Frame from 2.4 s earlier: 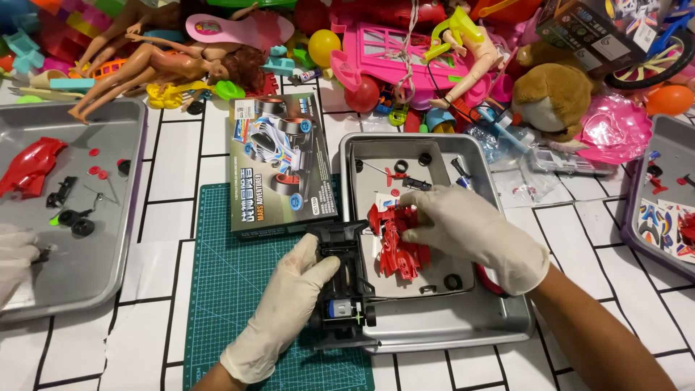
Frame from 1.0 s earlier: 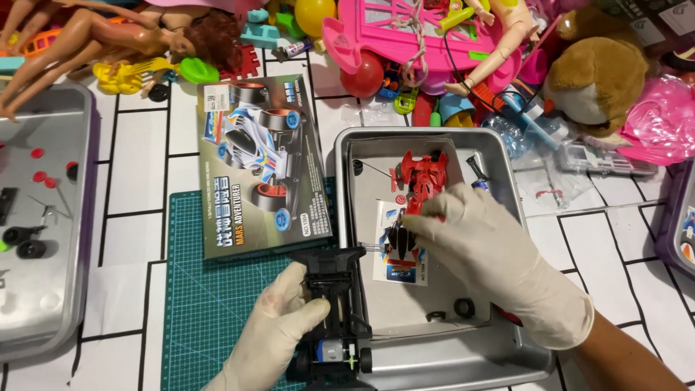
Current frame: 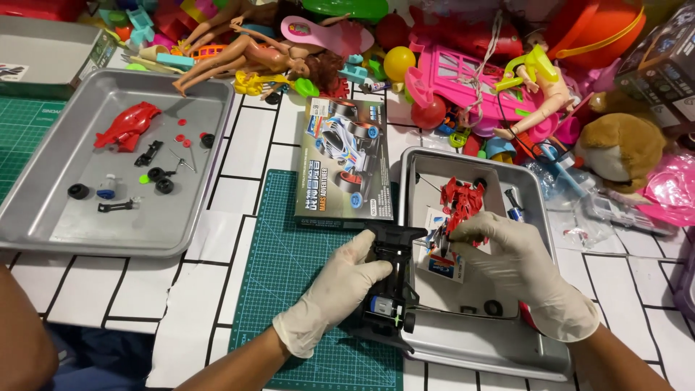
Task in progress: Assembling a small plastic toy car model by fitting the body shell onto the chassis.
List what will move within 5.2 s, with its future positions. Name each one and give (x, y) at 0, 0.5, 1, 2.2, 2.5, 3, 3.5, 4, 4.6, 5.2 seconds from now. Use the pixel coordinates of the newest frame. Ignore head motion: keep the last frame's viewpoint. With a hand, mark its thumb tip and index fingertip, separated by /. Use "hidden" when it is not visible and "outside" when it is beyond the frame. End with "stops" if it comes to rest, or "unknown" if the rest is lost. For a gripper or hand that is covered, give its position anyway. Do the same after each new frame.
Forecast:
black toy car chassis: (389, 285) (389, 279) (394, 295) (393, 296) (393, 297) (397, 302) (397, 302) (396, 302) (397, 294) (402, 297)
left hand: (391, 265)/(403, 243) (389, 258)/(402, 239) (396, 270)/(411, 250) (401, 260)/(409, 264) (396, 262)/(382, 277) (401, 265)/(378, 283) (399, 270)/(378, 285) (399, 269)/(380, 284) (393, 261)/(370, 276) (399, 264)/(399, 277)
right hand: (454, 248)/(452, 237) (435, 245)/(432, 233) (433, 243)/(424, 238) (416, 262)/(410, 253) (413, 266)/(405, 255) (418, 272)/(400, 261) (416, 274)/(408, 266) (410, 272)/(407, 262) (426, 260)/(426, 228) (412, 276)/(412, 225)

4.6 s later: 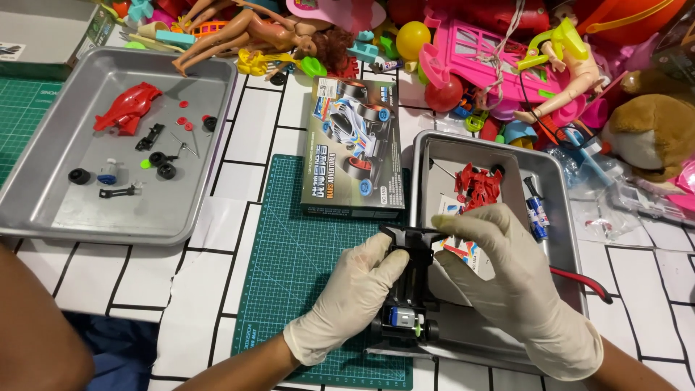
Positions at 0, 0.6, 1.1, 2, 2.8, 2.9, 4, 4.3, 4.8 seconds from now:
black toy car chassis: (408, 289) (413, 293) (411, 294) (398, 286) (392, 279) (392, 279) (402, 270) (403, 275) (407, 284)
red car body shell: (478, 190) (478, 190) (478, 190) (486, 198) (490, 232) (477, 271) (457, 279) stops
small black plastic clip: hidden hidden hidden hidden hidden hidden (485, 201) (469, 217) (441, 237)
left hand: (405, 254)/(379, 270) (412, 257)/(411, 272) (407, 260)/(382, 278) (394, 242)/(371, 253) (388, 234)/(375, 216) (387, 233)/(374, 216) (392, 243)/(396, 231) (392, 249)/(391, 236) (407, 252)/(416, 225)
right hand: (440, 254)/(442, 221) (425, 270)/(426, 217) (423, 271)/(420, 226) (472, 222)/(467, 206) (491, 227)/(479, 220) (473, 254)/(451, 238) (484, 214)/(473, 193) (467, 233)/(477, 215) (451, 246)/(461, 233)

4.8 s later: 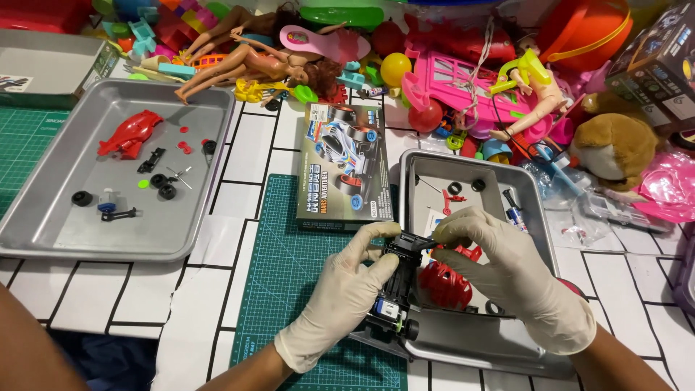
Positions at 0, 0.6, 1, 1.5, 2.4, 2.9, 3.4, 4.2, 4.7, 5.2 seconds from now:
small black plastic clip: (425, 243) (419, 234) (416, 228) (411, 221) (390, 236) (392, 234) (393, 233) (389, 233) stops
left hand: (394, 259)/(402, 233) (396, 251)/(400, 251) (389, 257)/(402, 247) (388, 266)/(395, 231) (382, 254)/(389, 227) (380, 253)/(386, 225) (381, 254)/(385, 225) (378, 252)/(385, 225) (375, 248)/(383, 231) (375, 249)/(380, 233)
right hand: (435, 252)/(442, 238) (406, 238)/(389, 224) (403, 265)/(392, 224) (427, 230)/(422, 210) (406, 251)/(405, 241) (406, 247)/(407, 239) (411, 240)/(412, 235) (408, 243)/(406, 239) (408, 244)/(400, 239) (409, 242)/(401, 236)

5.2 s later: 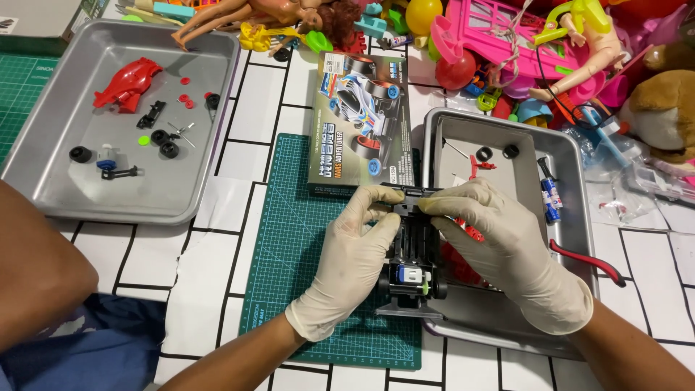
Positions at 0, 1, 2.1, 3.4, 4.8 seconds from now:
black toy car chassis: (413, 253) (416, 256) (423, 267) (422, 273) (422, 272)
small black plastic clip: (407, 206) (412, 206) (426, 216) (424, 224) (423, 223)
left hand: (396, 221)/(402, 203) (396, 221)/(401, 204) (406, 233)/(411, 219) (412, 229)/(416, 213) (412, 232)/(413, 211)
right hand: (435, 214)/(426, 208) (438, 218)/(430, 203) (441, 216)/(425, 186) (442, 228)/(426, 210) (438, 227)/(423, 209)

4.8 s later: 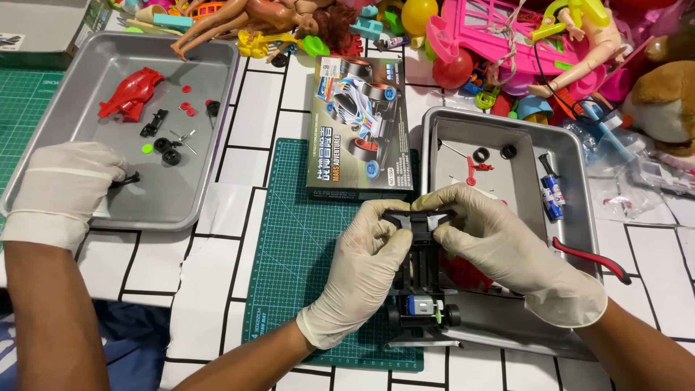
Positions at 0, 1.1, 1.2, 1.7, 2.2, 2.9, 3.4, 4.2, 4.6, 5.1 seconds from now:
black toy car chassis: (419, 274) (424, 291) (426, 291) (425, 291) (414, 269) (408, 271) stops
left hand: (408, 234)/(409, 213) (417, 244)/(422, 218) (418, 244)/(423, 216) (421, 236)/(422, 219) (401, 225)/(403, 190) (410, 226)/(414, 219) (412, 245)/(421, 231) (413, 247)/(411, 232) (406, 244)/(409, 238) (408, 244)/(412, 238)
right hand: (435, 228)/(420, 211) (430, 258)/(424, 222) (431, 254)/(425, 221) (438, 248)/(422, 223) (447, 234)/(437, 181) (434, 239)/(425, 201) (511, 171)/(502, 151) (477, 182)/(488, 176) (473, 182)/(491, 177) (471, 181)/(493, 180)

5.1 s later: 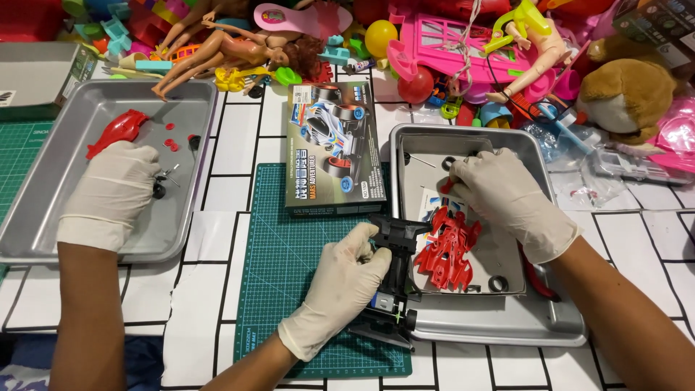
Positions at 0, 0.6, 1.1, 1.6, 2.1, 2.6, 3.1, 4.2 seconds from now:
black toy car chassis: (391, 279) (390, 280) (390, 279) (390, 278) (390, 279) (380, 254) (328, 185) (386, 203)
small black plastic clip: (397, 235) (398, 235) (399, 235) (397, 234) (398, 235) (379, 210) (314, 145) (381, 163)
left hand: (386, 250)/(389, 245) (384, 254)/(387, 247) (384, 253)/(388, 238) (385, 254)/(388, 241) (385, 262)/(396, 247) (373, 236)/(380, 212) (306, 169)/(315, 151) (383, 194)/(384, 182)
right hand: (445, 186)/(466, 183) (444, 186)/(463, 179) (443, 184)/(468, 181) (442, 186)/(464, 179) (460, 175)/(460, 166) (441, 187)/(453, 149) (467, 178)/(460, 155) (463, 186)/(454, 180)

